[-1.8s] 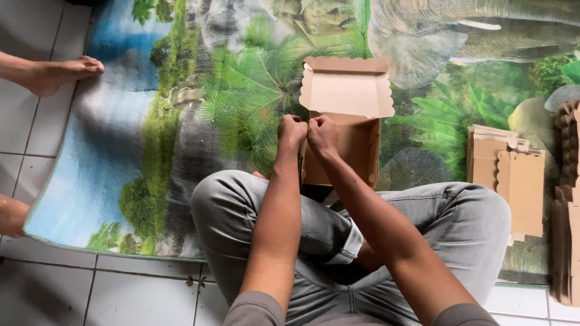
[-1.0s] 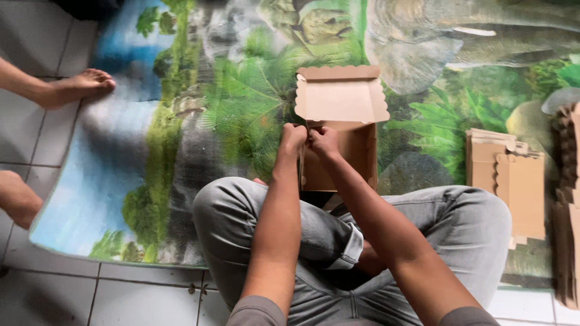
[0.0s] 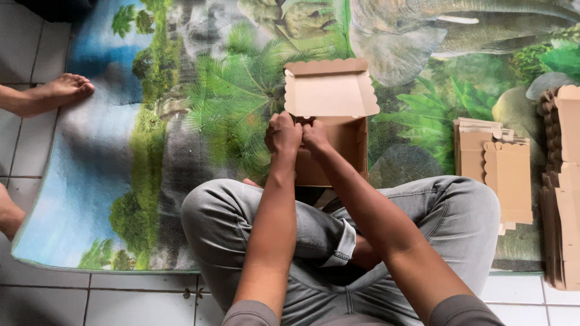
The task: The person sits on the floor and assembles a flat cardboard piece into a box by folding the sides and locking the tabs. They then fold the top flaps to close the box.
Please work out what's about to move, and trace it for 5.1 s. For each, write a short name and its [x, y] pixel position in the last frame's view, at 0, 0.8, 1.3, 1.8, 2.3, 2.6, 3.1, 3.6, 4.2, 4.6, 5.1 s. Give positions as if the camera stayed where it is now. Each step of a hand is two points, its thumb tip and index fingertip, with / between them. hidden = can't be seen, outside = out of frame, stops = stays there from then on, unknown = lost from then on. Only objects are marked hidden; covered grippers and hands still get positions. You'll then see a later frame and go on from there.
brown cardboard box with scalloped lid: [331, 125] [333, 127] [333, 124] [338, 120] [335, 149] [332, 155] [323, 155] [327, 156] stops
left hand: [297, 125]/[290, 125] [295, 129]/[294, 131] [313, 116]/[304, 112] [296, 113]/[297, 100] [312, 131]/[283, 127] [382, 188]/[361, 176] [366, 171]/[355, 165] [356, 161]/[351, 161] [360, 163]/[354, 171] [360, 164]/[354, 171] [359, 162]/[359, 172]
right hand: [302, 122]/[299, 125] [300, 131]/[300, 131] [360, 121]/[359, 125] [389, 109]/[407, 99] [388, 131]/[390, 127] [370, 159]/[378, 151] [375, 159]/[375, 155] [379, 157]/[379, 158] [377, 159]/[376, 158] [376, 159]/[373, 159] [374, 161]/[371, 162]

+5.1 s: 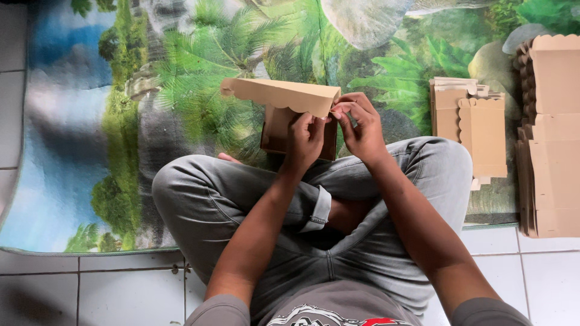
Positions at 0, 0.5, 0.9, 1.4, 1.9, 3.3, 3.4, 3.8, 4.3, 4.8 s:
brown cardboard box with scalloped lid: [292, 110] [292, 107] [293, 106] [289, 106] [296, 109] [315, 116] stops
left hand: [324, 114]/[325, 126] [321, 113]/[321, 120] [321, 116]/[325, 118] [323, 114]/[325, 111] [327, 105]/[316, 102] [294, 95]/[299, 93] [292, 91]/[296, 90] [290, 89]/[294, 88] [298, 95]/[301, 94] [293, 93]/[296, 93]
right hand: [336, 109]/[334, 111] [335, 110]/[341, 96] [333, 108]/[338, 96] [332, 113]/[333, 98] [346, 100]/[344, 79] [315, 105]/[317, 108] [313, 109]/[316, 111] [315, 103]/[320, 100] [314, 103]/[319, 108] [311, 104]/[318, 108]

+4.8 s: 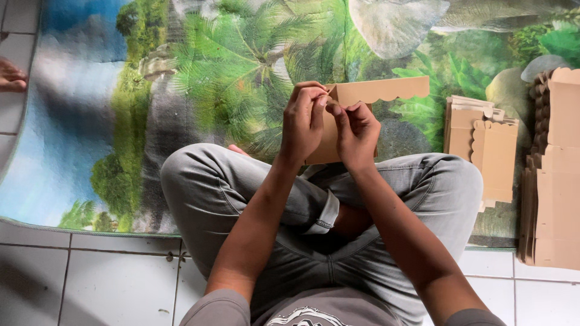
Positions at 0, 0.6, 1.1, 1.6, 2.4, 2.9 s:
left hand: [322, 95]/[325, 96] [325, 96]/[330, 95] [316, 98]/[325, 104] [318, 95]/[325, 111] [306, 99]/[307, 105] [275, 79]/[294, 93]
right hand: [336, 108]/[343, 113] [339, 107]/[336, 113] [342, 101]/[339, 102] [337, 105]/[336, 113] [394, 116]/[416, 110] [387, 108]/[392, 89]

